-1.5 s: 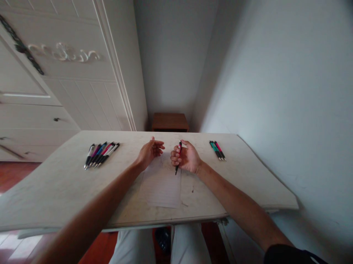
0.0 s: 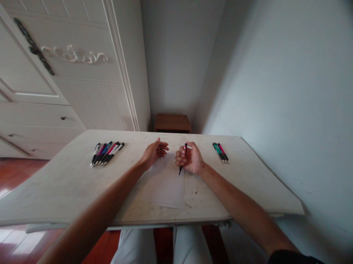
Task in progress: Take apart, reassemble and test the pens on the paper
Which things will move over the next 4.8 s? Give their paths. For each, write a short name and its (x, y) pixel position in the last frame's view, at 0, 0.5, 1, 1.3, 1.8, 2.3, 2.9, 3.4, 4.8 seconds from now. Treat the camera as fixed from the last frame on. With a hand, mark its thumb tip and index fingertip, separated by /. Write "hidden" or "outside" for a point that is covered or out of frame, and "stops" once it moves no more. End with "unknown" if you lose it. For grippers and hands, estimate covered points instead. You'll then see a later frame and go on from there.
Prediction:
pink pen with black grip: (183, 158) (183, 158) (185, 156) (186, 155) (186, 155) (187, 155) (189, 151) (192, 150) (191, 147)
sheet of lined paper: (167, 183) (167, 183) (167, 183) (167, 183) (167, 183) (167, 183) (167, 183) (167, 182) (173, 174)
left hand: (161, 138)/(167, 145) (161, 138)/(167, 146) (161, 138)/(168, 146) (161, 138)/(168, 146) (162, 139)/(168, 147) (163, 139)/(168, 147) (163, 142)/(164, 144) (166, 156)/(168, 154) (167, 156)/(168, 152)
right hand: (185, 142)/(186, 153) (185, 142)/(187, 152) (187, 141)/(189, 151) (189, 140)/(190, 150) (191, 139)/(191, 150) (191, 140)/(192, 150) (199, 134)/(194, 146) (198, 134)/(193, 140) (184, 151)/(185, 155)

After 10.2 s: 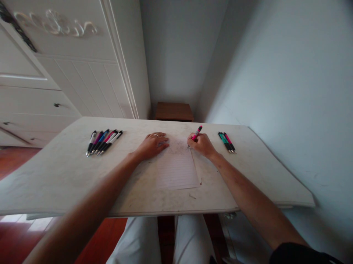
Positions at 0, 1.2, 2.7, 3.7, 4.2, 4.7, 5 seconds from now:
pink pen with black grip: (195, 136) (203, 131) (188, 136) (219, 132) (239, 141) (233, 142) (234, 143)
right hand: (189, 141)/(189, 145) (194, 133)/(194, 138) (188, 140)/(192, 123) (217, 135)/(216, 132) (236, 143)/(237, 143) (234, 142)/(232, 142) (233, 142)/(231, 142)

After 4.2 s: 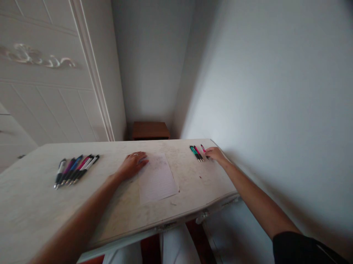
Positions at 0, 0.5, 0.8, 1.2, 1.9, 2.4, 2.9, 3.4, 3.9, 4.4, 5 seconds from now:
white pen with black grip: (87, 169) (87, 169) (87, 169) (87, 169) (87, 169) (87, 169) (89, 172) (92, 175) (118, 154) (151, 160) (145, 153)
white pen with black grip: (82, 169) (82, 169) (82, 169) (82, 169) (82, 169) (82, 169) (85, 171) (88, 173) (95, 170) stops
left hand: (147, 160)/(148, 157) (147, 160)/(148, 157) (147, 161)/(148, 157) (147, 161)/(148, 158) (148, 160)/(148, 156) (129, 153)/(132, 151) (112, 159)/(108, 158) (108, 160)/(112, 156) (125, 151)/(128, 148) (142, 151)/(139, 147) (132, 147)/(130, 148)
right hand: (203, 153)/(204, 153) (202, 153)/(201, 153) (202, 153)/(200, 153) (202, 153)/(200, 153) (199, 150)/(197, 150) (155, 156)/(155, 161) (156, 155)/(156, 159) (156, 157)/(156, 161) (155, 157)/(156, 162) (157, 152)/(153, 158) (158, 151)/(154, 155)

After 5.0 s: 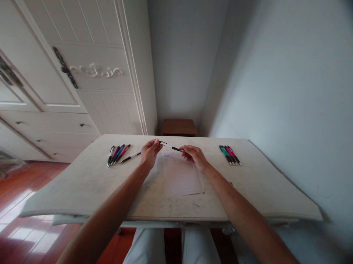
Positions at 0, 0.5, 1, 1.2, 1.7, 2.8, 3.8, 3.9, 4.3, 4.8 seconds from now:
white pen with black grip: (171, 147) (176, 145) (177, 149) (177, 154) (175, 154) (177, 149) stops
left hand: (159, 140)/(158, 142) (164, 141)/(162, 144) (175, 149)/(170, 143) (181, 157)/(181, 151) (179, 156)/(180, 152) (174, 151)/(171, 146) (168, 143)/(168, 150) (167, 143)/(168, 144) (169, 145)/(167, 154) (171, 148)/(168, 151)
right hand: (183, 146)/(179, 150) (189, 143)/(189, 152) (189, 143)/(191, 154) (185, 146)/(188, 157) (186, 145)/(190, 156) (190, 144)/(194, 154) stops

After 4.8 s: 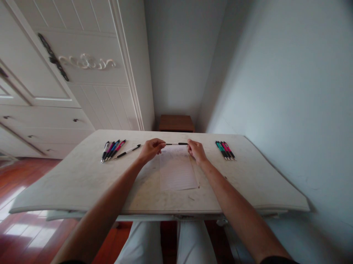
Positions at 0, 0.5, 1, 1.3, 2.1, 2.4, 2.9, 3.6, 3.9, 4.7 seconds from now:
white pen with black grip: (175, 144) (175, 143) (175, 143) (175, 143) (174, 144) (174, 144) (171, 145) (172, 147) (172, 148) (172, 151)
left hand: (167, 143)/(164, 146) (167, 144)/(164, 141) (164, 140)/(164, 146) (165, 141)/(163, 148) (163, 138)/(161, 152) (165, 141)/(162, 144) (163, 146)/(162, 145) (160, 147)/(162, 147) (160, 150)/(161, 150) (175, 154)/(175, 151)
right hand: (187, 139)/(189, 149) (187, 139)/(188, 149) (187, 139)/(188, 148) (188, 138)/(189, 148) (186, 140)/(187, 148) (187, 139)/(188, 148) (192, 138)/(192, 146) (193, 141)/(194, 148) (193, 141)/(194, 148) (181, 142)/(182, 153)

